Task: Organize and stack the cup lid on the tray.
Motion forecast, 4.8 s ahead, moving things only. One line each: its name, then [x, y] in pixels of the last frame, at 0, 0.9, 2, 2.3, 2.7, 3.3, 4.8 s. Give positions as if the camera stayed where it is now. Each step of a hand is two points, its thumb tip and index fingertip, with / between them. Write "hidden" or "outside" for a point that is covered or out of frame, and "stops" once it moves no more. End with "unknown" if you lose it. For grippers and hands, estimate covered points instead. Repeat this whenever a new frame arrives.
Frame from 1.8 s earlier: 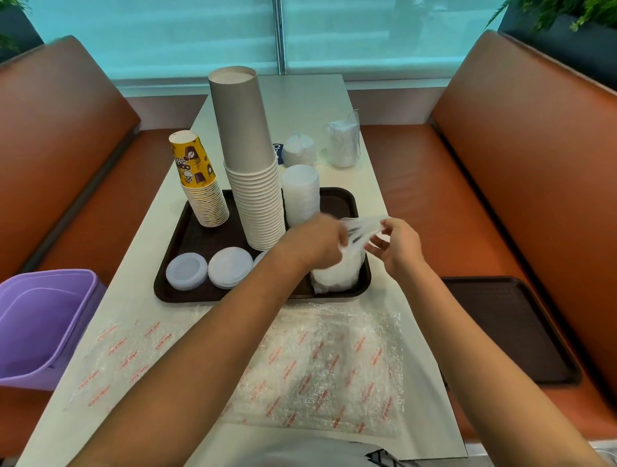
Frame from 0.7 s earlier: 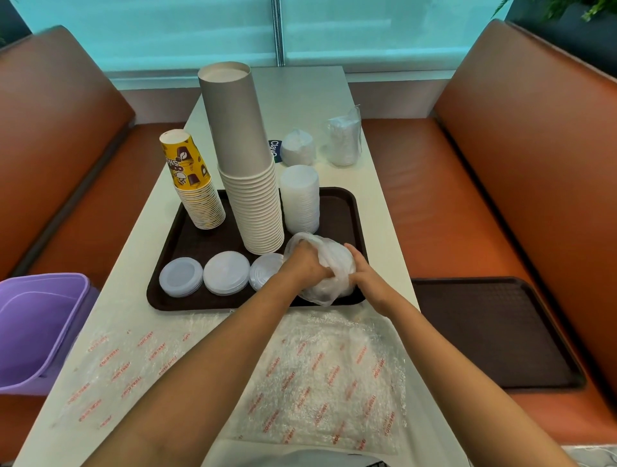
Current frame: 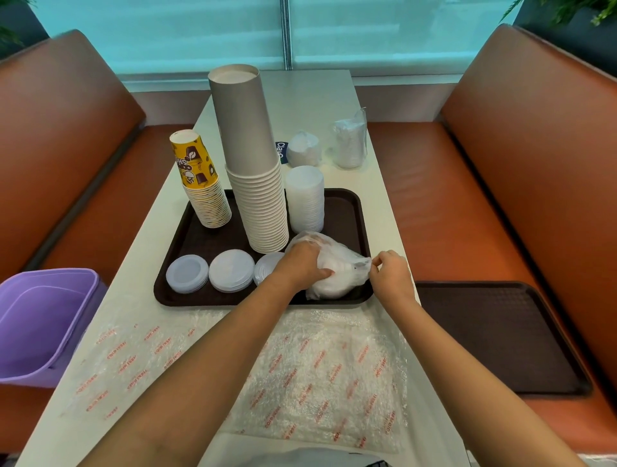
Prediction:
translucent plastic lid bag: [337, 268] [332, 276] [323, 274] [319, 264] [327, 260] [332, 258] [331, 255]
small bunch of white cup lids: hidden [332, 268] [308, 236] [259, 236] [272, 261] [277, 268] [278, 274]
left hand: [332, 266]/[318, 242] [327, 273]/[337, 244] [307, 228]/[304, 218] [258, 236]/[258, 221] [263, 271]/[280, 253] [299, 286]/[296, 243] [305, 266]/[294, 232]
right hand: [376, 264]/[373, 269] [341, 290]/[349, 252] [321, 303]/[338, 243] [321, 302]/[330, 241] [334, 292]/[332, 264] [335, 293]/[335, 268] [331, 289]/[334, 258]

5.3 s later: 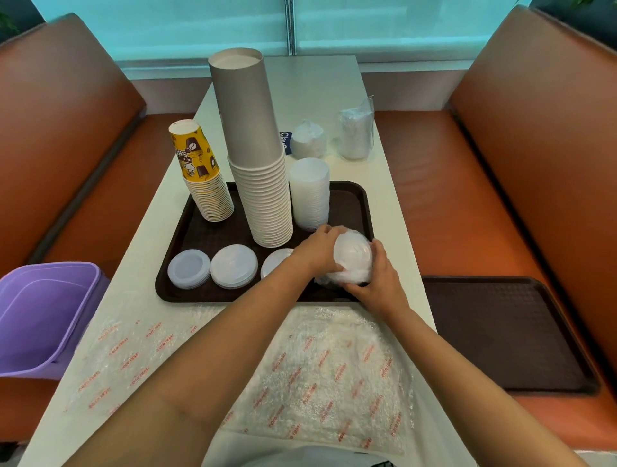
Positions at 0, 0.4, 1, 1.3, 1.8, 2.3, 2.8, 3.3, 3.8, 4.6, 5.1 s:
translucent plastic lid bag: [347, 262] [346, 267] [341, 269] [337, 259] [338, 258] [339, 257] [339, 257] [347, 272] [343, 270] [339, 272] [337, 267]
small bunch of white cup lids: [351, 253] [350, 256] [349, 262] [309, 225] [285, 274] [287, 273] [288, 271] [296, 270] stops
small bunch of white cup lids: hidden hidden hidden hidden hidden hidden hidden hidden [352, 254] [346, 259] [339, 228]
left hand: [343, 269]/[344, 230] [337, 269]/[359, 230] [343, 255]/[355, 235] [297, 217]/[301, 204] [291, 290]/[289, 262] [302, 290]/[299, 244] [306, 288]/[298, 239] [350, 252]/[369, 232] [337, 262]/[359, 237] [340, 257]/[362, 240] [326, 227]/[325, 209]
right hand: [338, 284]/[369, 243] [332, 285]/[360, 243] [332, 284]/[359, 243] [333, 284]/[360, 242] [334, 283]/[364, 242] [336, 281]/[363, 244] [335, 281]/[360, 244] [333, 280]/[357, 245] [336, 281]/[356, 246] [336, 283]/[354, 246] [339, 284]/[353, 252]

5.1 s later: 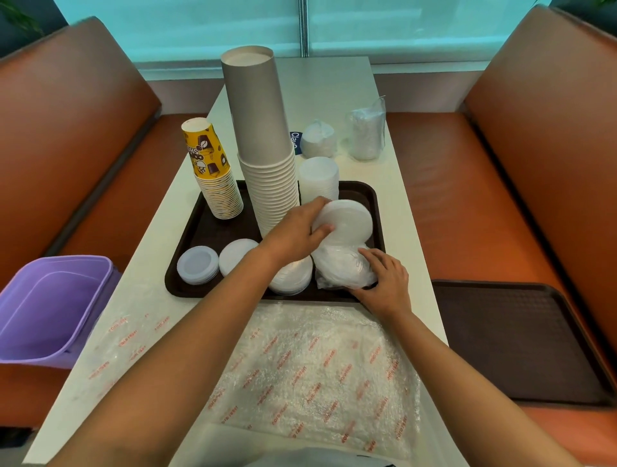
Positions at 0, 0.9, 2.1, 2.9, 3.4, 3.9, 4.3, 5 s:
translucent plastic lid bag: [343, 268] [342, 257] [354, 265] [341, 274] [343, 272] [347, 255] stops
small bunch of white cup lids: [344, 223] [278, 265] [295, 244] [295, 244] [295, 244] [295, 244] hidden hidden
small bunch of white cup lids: hidden hidden hidden [355, 255] [360, 240] [314, 200] [285, 256] [281, 258]
left hand: [333, 226]/[332, 208] [305, 279]/[292, 234] [349, 261]/[370, 237] [345, 261]/[363, 248] [366, 243]/[370, 233] [302, 215]/[306, 198] [276, 273]/[292, 249] [288, 289]/[304, 234]
right hand: [345, 284]/[360, 253] [345, 282]/[362, 254] [349, 285]/[367, 252] [352, 284]/[363, 286] [364, 275]/[361, 273] [371, 272]/[364, 270] stops

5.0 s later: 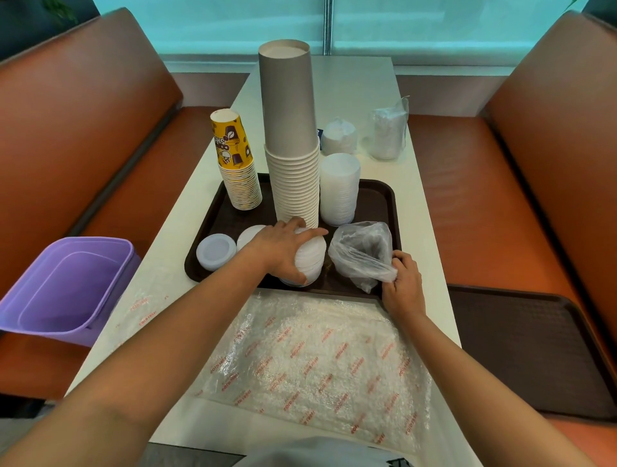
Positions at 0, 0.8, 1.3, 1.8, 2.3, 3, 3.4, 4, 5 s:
translucent plastic lid bag: [362, 253] [371, 245] [369, 240] [360, 254] [374, 271] [412, 238] [380, 270] [364, 288] [363, 297]
small bunch of white cup lids: [307, 247] [310, 247] [279, 292] stops
left hand: [305, 282]/[324, 228] [328, 271]/[326, 222] [367, 261]/[357, 228] [286, 229]/[296, 217] [353, 235]/[340, 194] [390, 308]/[368, 243] [307, 249]/[313, 255] [298, 237]/[308, 258] [340, 233]/[341, 230]
right hand: [385, 271]/[380, 271] [390, 259]/[387, 257] [375, 233]/[381, 248] [429, 236]/[405, 239] [412, 226]/[384, 220] [444, 240]/[436, 238] [484, 242]/[444, 249] [424, 267]/[396, 269] [462, 243]/[488, 226]

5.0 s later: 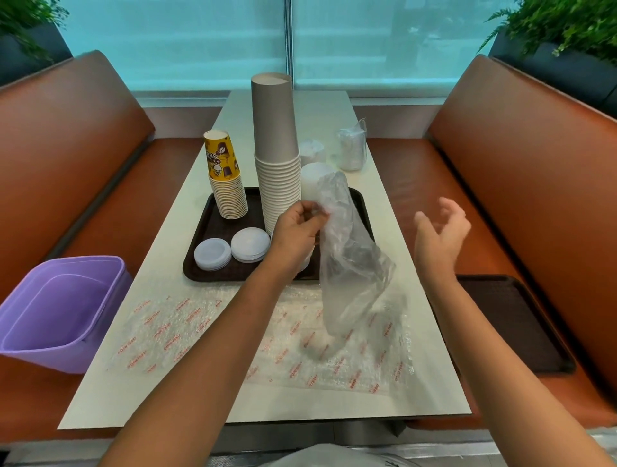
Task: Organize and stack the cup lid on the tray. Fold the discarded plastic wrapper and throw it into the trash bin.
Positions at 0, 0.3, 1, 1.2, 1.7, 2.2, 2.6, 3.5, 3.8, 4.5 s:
translucent plastic lid bag: [349, 260] [334, 263] [340, 237] [333, 239] [350, 229] [338, 228] [367, 260] [366, 253] [353, 251] [332, 311]
left hand: [326, 212]/[328, 208] [334, 211]/[337, 215] [340, 200]/[340, 190] [310, 197]/[316, 191] [364, 214]/[333, 183] [304, 210]/[315, 205] [318, 199]/[325, 199] [306, 211]/[319, 214] [291, 217]/[306, 218] [260, 301]/[262, 310]
right hand: [417, 213]/[434, 200] [364, 212]/[362, 209] [384, 207]/[385, 202] [401, 204]/[402, 193] [374, 208]/[378, 209] [392, 191]/[380, 196] [378, 215]/[375, 219] [436, 221]/[419, 239] [416, 232]/[408, 254] [376, 268]/[376, 252]

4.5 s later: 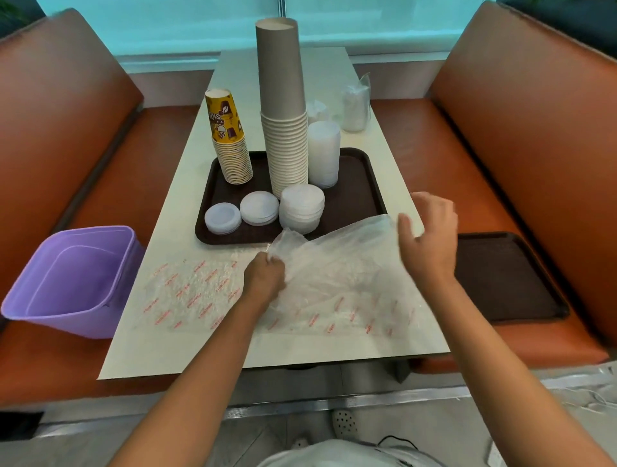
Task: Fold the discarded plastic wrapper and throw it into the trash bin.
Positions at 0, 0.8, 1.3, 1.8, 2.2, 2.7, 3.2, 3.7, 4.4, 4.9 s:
translucent plastic lid bag: [342, 270] [341, 295] [327, 290] [335, 295] [348, 294] stops
short wrapped pack of lids: [317, 112] [317, 112] [317, 112] [317, 112] [317, 112] [317, 112] [317, 112] [320, 111] [335, 130] [339, 116]
tall wrapped pack of lids: [356, 107] [356, 107] [356, 107] [356, 107] [356, 107] [356, 107] [356, 107] [356, 107] [365, 115] [385, 94]
left hand: [275, 260]/[277, 268] [328, 301]/[318, 267] [303, 263]/[292, 242] [295, 277]/[289, 262] [335, 212]/[339, 209] [393, 98]/[392, 91] [347, 88]/[333, 73] [327, 126]/[312, 96] [344, 132]/[331, 112] [385, 59]/[379, 86]
right hand: [390, 220]/[389, 205] [332, 287]/[333, 271] [340, 278]/[344, 251] [380, 278]/[387, 258] [372, 231]/[373, 216] [400, 151]/[401, 144] [376, 120]/[382, 111] [348, 125]/[373, 97] [357, 134]/[369, 115] [370, 122]/[389, 90]

